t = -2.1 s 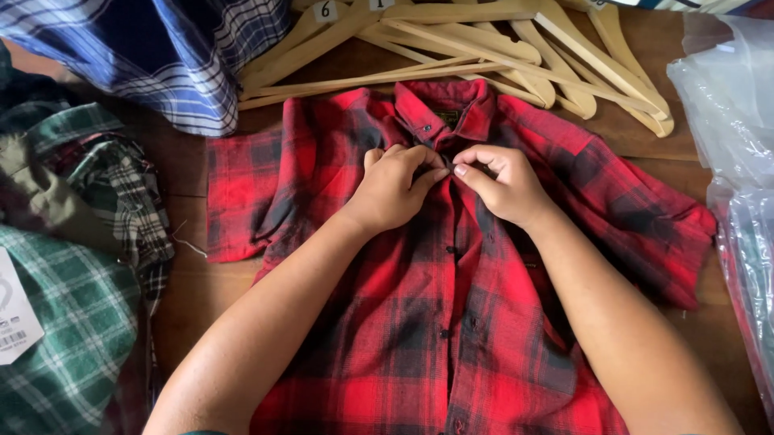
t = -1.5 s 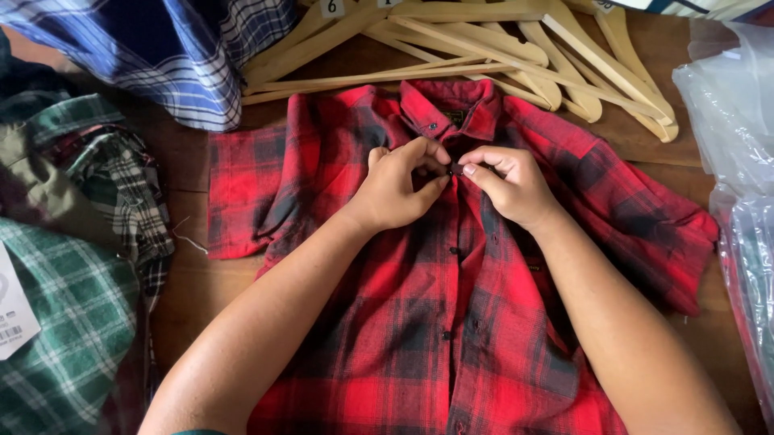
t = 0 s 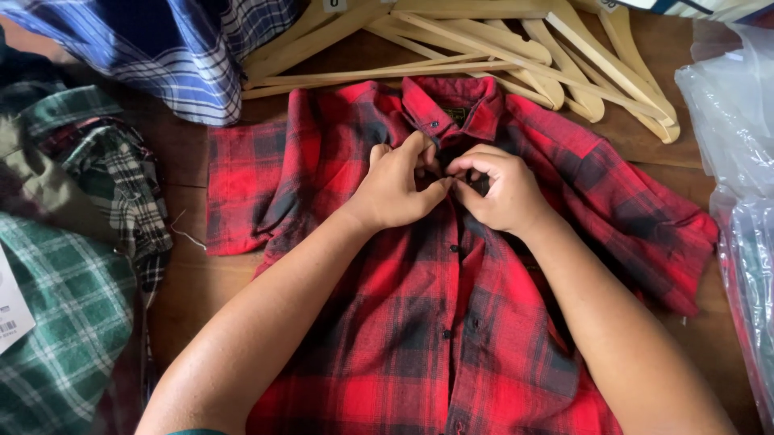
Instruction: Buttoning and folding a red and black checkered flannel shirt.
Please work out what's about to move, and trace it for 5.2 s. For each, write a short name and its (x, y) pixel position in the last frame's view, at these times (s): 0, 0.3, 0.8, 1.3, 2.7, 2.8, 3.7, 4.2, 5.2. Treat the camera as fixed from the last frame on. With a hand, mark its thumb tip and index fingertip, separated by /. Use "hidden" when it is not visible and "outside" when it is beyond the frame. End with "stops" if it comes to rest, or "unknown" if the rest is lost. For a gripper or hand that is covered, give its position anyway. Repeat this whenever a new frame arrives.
red and black checkered flannel shirt: (445, 288) (444, 287) (444, 287) (445, 287) (444, 287) (444, 287) (445, 288) (445, 286) (451, 304)
left hand: (443, 189)/(429, 163) (440, 190)/(427, 162) (438, 188)/(422, 160) (438, 189)/(425, 161) (438, 185)/(420, 161) (438, 186)/(421, 161) (441, 184)/(432, 167) (448, 191)/(449, 157) (471, 420)/(446, 406)
right hand: (453, 184)/(445, 171) (453, 185)/(442, 170) (455, 176)/(448, 167) (456, 174)/(452, 167) (461, 176)/(451, 171) (460, 177)/(451, 172) (459, 176)/(456, 172) (478, 165)/(472, 156) (496, 172)/(472, 164)

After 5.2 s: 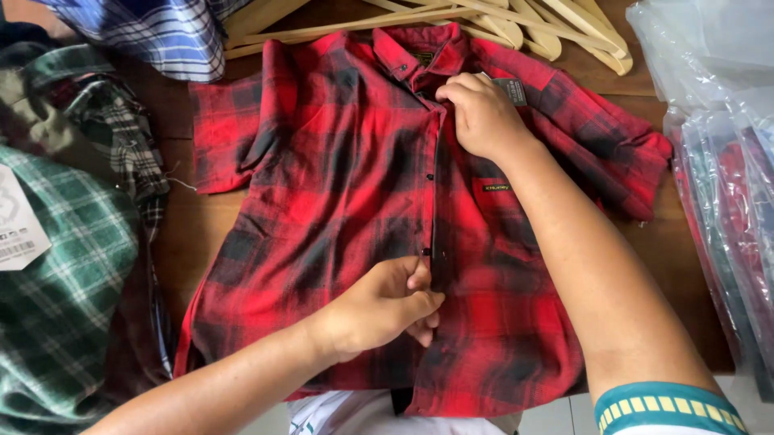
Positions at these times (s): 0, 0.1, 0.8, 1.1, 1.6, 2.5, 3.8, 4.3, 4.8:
red and black checkered flannel shirt: (421, 217) (419, 219) (426, 204) stops
left hand: (435, 303)/(413, 292) (421, 313)/(408, 301) (419, 178)/(429, 160) (423, 180)/(423, 165) (426, 175)/(424, 165) (427, 176)/(424, 168) (430, 181)/(432, 163) (431, 179)/(430, 164) (425, 179)/(430, 153)
right hand: (462, 103)/(440, 96) (464, 112)/(442, 99) (424, 188)/(444, 171) (433, 185)/(438, 173) (447, 179)/(439, 170) (453, 179)/(439, 172) (439, 174)/(441, 167) stops

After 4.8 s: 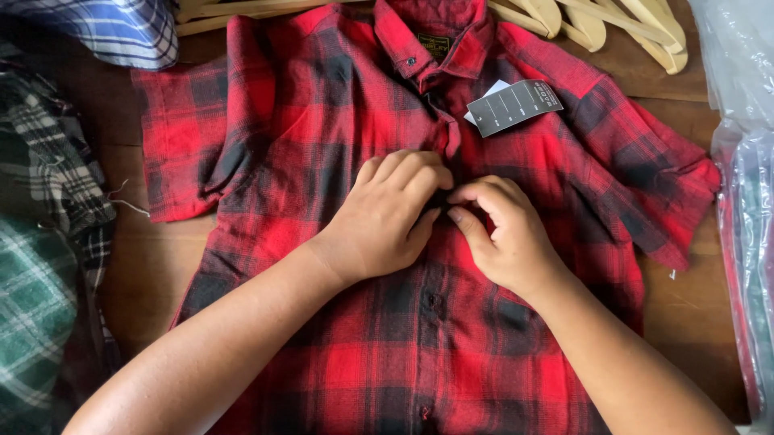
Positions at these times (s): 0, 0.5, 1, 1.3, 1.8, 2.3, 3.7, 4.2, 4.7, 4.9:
red and black checkered flannel shirt: (431, 239) (434, 235) (440, 218) (442, 215) (443, 212) (443, 210) (442, 213) stops
left hand: (435, 213)/(443, 181) (427, 185)/(440, 143) (427, 182)/(438, 164) (424, 262)/(424, 238) (434, 257)/(436, 234) (450, 253)/(443, 237) (450, 255)/(439, 248) (441, 247)/(437, 236) (441, 254)/(438, 224) (438, 257)/(437, 220)
right hand: (453, 209)/(449, 198) (469, 203)/(465, 160) (480, 178)/(473, 136) (430, 272)/(470, 260) (458, 264)/(473, 261) (468, 263)/(464, 258) (453, 255)/(448, 251) stops

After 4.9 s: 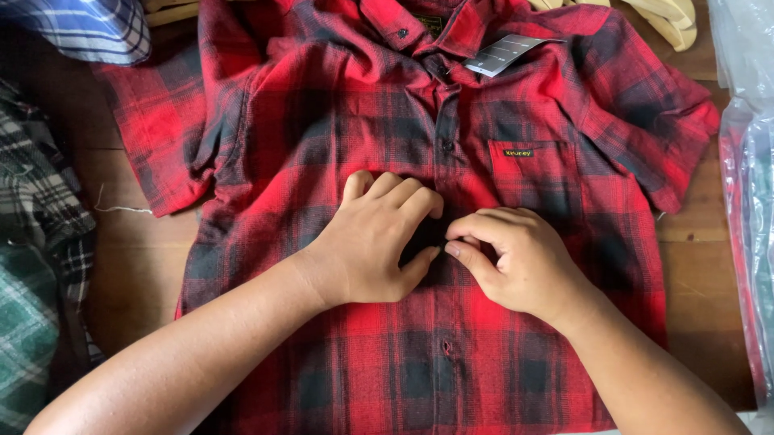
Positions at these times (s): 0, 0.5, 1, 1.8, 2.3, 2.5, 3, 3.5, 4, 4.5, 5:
red and black checkered flannel shirt: (439, 208) (441, 207) (442, 163) (448, 180) (445, 176) (444, 174) (440, 173) stops
left hand: (437, 253)/(435, 212) (436, 237)/(436, 187) (438, 178)/(432, 141) (432, 244)/(433, 232) (447, 263)/(448, 246) (446, 261)/(446, 243) (448, 254)/(442, 239) (454, 258)/(446, 244) (453, 257)/(443, 244) (452, 255)/(440, 241) (450, 262)/(459, 230)
right hand: (453, 246)/(448, 243) (453, 227)/(452, 196) (456, 168)/(459, 141) (437, 270)/(476, 265) (478, 262)/(476, 267) (451, 278)/(471, 262) (468, 271)/(470, 263) (469, 256)/(464, 259) (473, 253)/(463, 255) (475, 256)/(467, 255) (478, 266)/(466, 257)

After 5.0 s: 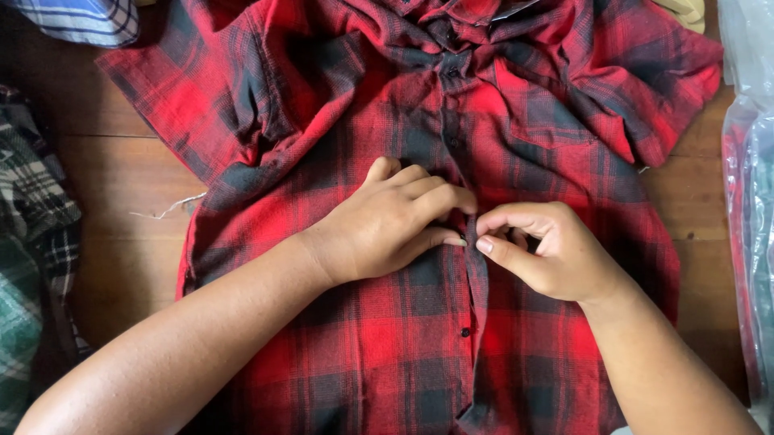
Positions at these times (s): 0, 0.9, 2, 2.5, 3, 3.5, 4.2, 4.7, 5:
red and black checkered flannel shirt: (444, 155) (445, 155) (442, 155) (442, 154) (442, 153) (444, 154) (448, 153) (448, 117) (446, 119)
left hand: (459, 242)/(467, 209) (452, 240)/(474, 224) (435, 246)/(459, 238) (434, 237)/(441, 222) (443, 229)/(459, 180) (437, 217)/(444, 178) (443, 197)/(422, 139) (440, 112)/(445, 83) (432, 211)/(427, 178)
right hand: (485, 247)/(473, 239) (481, 247)/(468, 238) (478, 237)/(471, 236) (473, 234)/(463, 222) (462, 232)/(465, 222) (474, 242)/(470, 229) (466, 224)/(479, 163) (460, 132)/(469, 104) (471, 181)/(475, 159)

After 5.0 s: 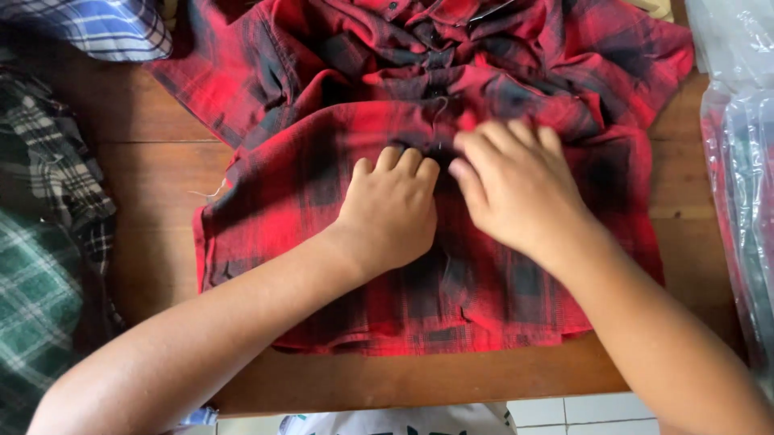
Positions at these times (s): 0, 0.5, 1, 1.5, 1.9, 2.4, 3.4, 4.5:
red and black checkered flannel shirt: (435, 115) (437, 120) (432, 123) (431, 126) stops
left hand: (428, 202)/(422, 172) (435, 217)/(444, 196) (442, 224)/(446, 204) (443, 225)/(445, 208) (448, 227)/(441, 212) (448, 229)/(442, 217) (436, 212)/(436, 215) (428, 226)/(436, 209)
right hand: (460, 170)/(463, 149) (442, 243)/(466, 232) (466, 223)/(460, 215) (473, 227)/(462, 222) (489, 226)/(468, 218) (470, 236)/(469, 220) (455, 222)/(459, 215) (460, 226)/(456, 217)

